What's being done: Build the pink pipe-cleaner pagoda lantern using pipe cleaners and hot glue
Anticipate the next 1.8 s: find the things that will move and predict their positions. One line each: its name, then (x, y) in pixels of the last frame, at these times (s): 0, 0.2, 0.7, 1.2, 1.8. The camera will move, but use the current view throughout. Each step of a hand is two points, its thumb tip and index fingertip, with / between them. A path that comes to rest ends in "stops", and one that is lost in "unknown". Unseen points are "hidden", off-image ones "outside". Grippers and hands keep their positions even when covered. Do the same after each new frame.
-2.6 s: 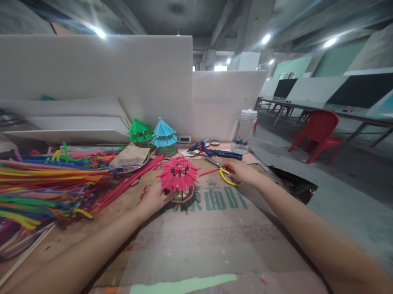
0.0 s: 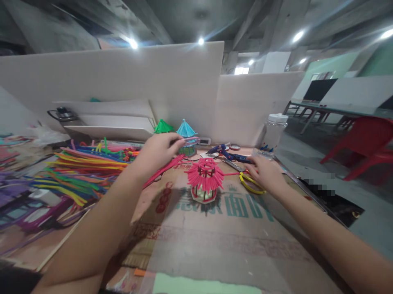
small black snips: (189, 141) (230, 151) (224, 158) (243, 151) (236, 150)
left hand: (185, 140)/(182, 146) (223, 155)/(223, 160) (224, 165)/(223, 153) (222, 173)/(223, 174) (190, 184)/(198, 160)
right hand: (246, 165)/(246, 161) (236, 163)/(239, 141) (229, 165)/(222, 147) (249, 155)/(248, 147) (241, 156)/(234, 150)

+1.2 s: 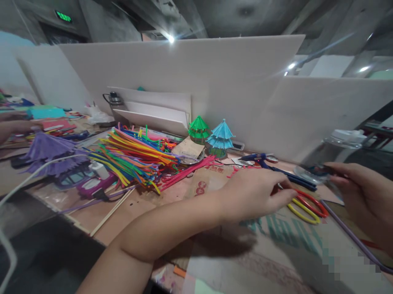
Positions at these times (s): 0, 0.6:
left hand: (299, 194)/(293, 194) (232, 192)/(240, 167)
right hand: (330, 179)/(322, 167) (325, 179)/(306, 167)

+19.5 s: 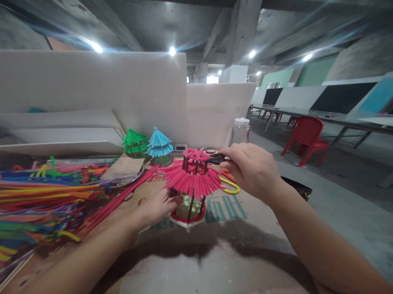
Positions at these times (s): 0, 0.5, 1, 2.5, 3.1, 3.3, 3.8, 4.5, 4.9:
pink pipe-cleaner pagoda lantern: (192, 183) (191, 181) (191, 186) (185, 174) (185, 172) stops
small black snips: (216, 158) (213, 156) (210, 155) (207, 164) (207, 164) (206, 165) (206, 166) (207, 162) (206, 162)
left hand: (182, 199)/(171, 204) (192, 200)/(191, 196) (190, 201)/(191, 197) (185, 190)/(183, 188) (178, 189)/(179, 185) (177, 189)/(178, 188) (178, 191)/(179, 188) (180, 189)/(182, 183) (185, 188)/(181, 191)
right hand: (220, 162)/(219, 155) (214, 164)/(211, 154) (211, 161)/(210, 156) (208, 170)/(207, 162) (208, 167)/(205, 164) (208, 168)/(204, 167) (208, 168)/(203, 170) (208, 169)/(207, 162) (209, 167)/(209, 161)

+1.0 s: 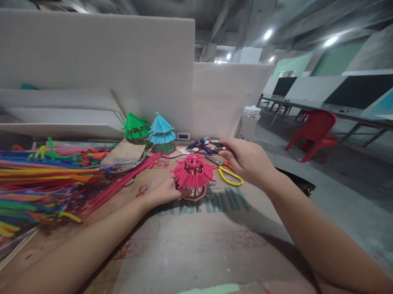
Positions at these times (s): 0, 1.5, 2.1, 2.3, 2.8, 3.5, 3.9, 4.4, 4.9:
pink pipe-cleaner pagoda lantern: (193, 176) (189, 163) stops
small black snips: (217, 145) (215, 153) (214, 154) (213, 155) (213, 156) (214, 152) stops
left hand: (193, 191)/(193, 187) (187, 179)/(186, 178) (181, 178)/(182, 175) (180, 178)/(181, 177) (180, 180)/(181, 177) (183, 178)/(185, 173) (188, 178)/(184, 181) (189, 177)/(185, 179) (192, 177)/(188, 178)
right hand: (218, 151)/(217, 145) (216, 160)/(214, 152) (215, 157)/(212, 154) (215, 158)/(210, 157) (215, 158)/(209, 160) (215, 159)/(214, 151) stops

